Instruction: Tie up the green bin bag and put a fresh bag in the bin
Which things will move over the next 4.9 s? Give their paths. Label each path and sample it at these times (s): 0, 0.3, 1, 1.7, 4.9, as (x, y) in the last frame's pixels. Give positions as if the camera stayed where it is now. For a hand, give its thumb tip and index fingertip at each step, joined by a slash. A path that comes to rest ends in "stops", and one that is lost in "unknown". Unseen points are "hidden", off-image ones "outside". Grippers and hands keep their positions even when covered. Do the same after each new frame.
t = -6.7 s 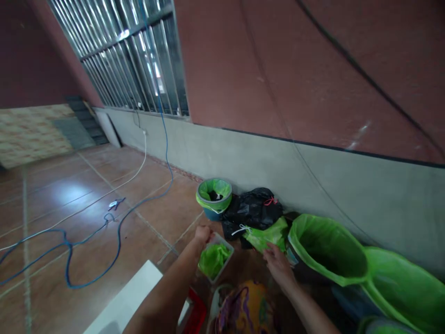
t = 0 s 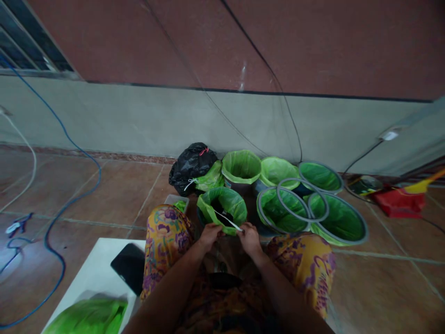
left hand: (224, 227)/(224, 229) (222, 224)/(222, 231) (230, 224)/(234, 225) (231, 224)/(231, 230) unknown
right hand: (239, 231)/(237, 233) (240, 219)/(245, 225) (241, 213)/(239, 211) (237, 218)/(233, 218) (261, 203)/(258, 204)

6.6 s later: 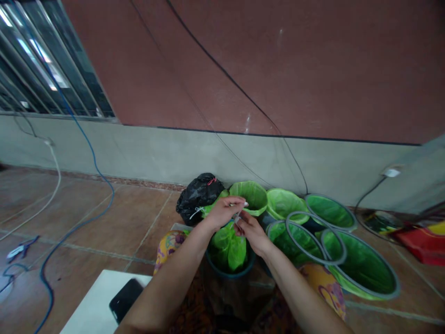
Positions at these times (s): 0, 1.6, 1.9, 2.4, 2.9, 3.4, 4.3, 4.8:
left hand: (246, 206)/(247, 207) (234, 228)/(232, 233) (236, 234)/(232, 237) (235, 223)/(236, 233) (237, 232)/(239, 232) (234, 226)/(241, 222) (233, 223)/(236, 225) (235, 223)/(237, 225)
right hand: (236, 217)/(234, 216) (237, 229)/(231, 230) (234, 227)/(229, 227) (237, 223)/(236, 220) (238, 226)/(241, 235) (238, 227)/(231, 227) (237, 218)/(237, 222) (242, 217)/(241, 220)

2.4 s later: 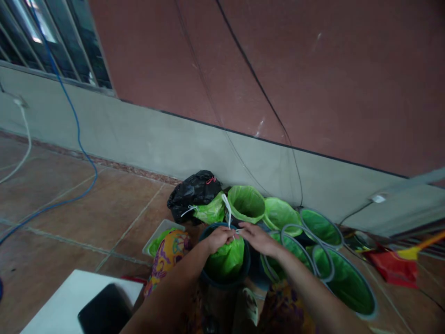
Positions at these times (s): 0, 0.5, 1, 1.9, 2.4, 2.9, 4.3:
used green drawstring bag: (227, 257) (231, 254) (235, 253) stops
left hand: (238, 231)/(237, 241) (238, 240)/(240, 241) (235, 233)/(242, 229) (234, 230)/(237, 232) (236, 230)/(238, 233) (233, 231)/(229, 239) (240, 226)/(237, 229)
right hand: (240, 232)/(238, 227) (240, 234)/(242, 244) (239, 235)/(231, 234) (241, 226)/(238, 229) (245, 224)/(242, 228) (248, 229)/(249, 238) (239, 227)/(239, 231)

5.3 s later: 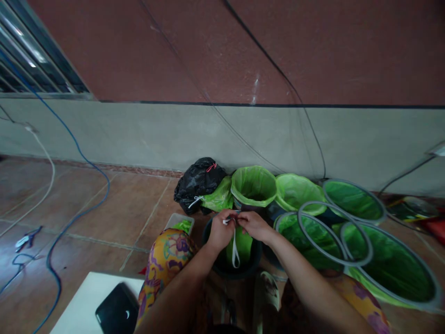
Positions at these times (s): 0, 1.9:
left hand: (232, 221)/(238, 216) (234, 232)/(237, 231)
right hand: (238, 222)/(237, 227) (236, 244)/(233, 242)

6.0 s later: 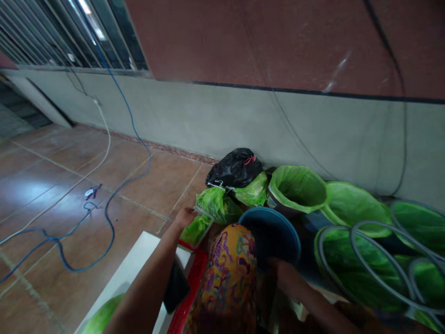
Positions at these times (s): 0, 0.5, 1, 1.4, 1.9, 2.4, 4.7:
fresh green bin bag: (195, 229) (191, 226) (213, 218) (256, 201) (320, 269) (327, 274) (302, 208)
left hand: (200, 212)/(199, 212) (207, 226)/(207, 223) unknown
right hand: (273, 272)/(263, 265) (270, 270)/(261, 266) (269, 241)/(262, 235) (286, 216)/(285, 190) (327, 211)/(320, 215) (378, 205)/(363, 207) outside

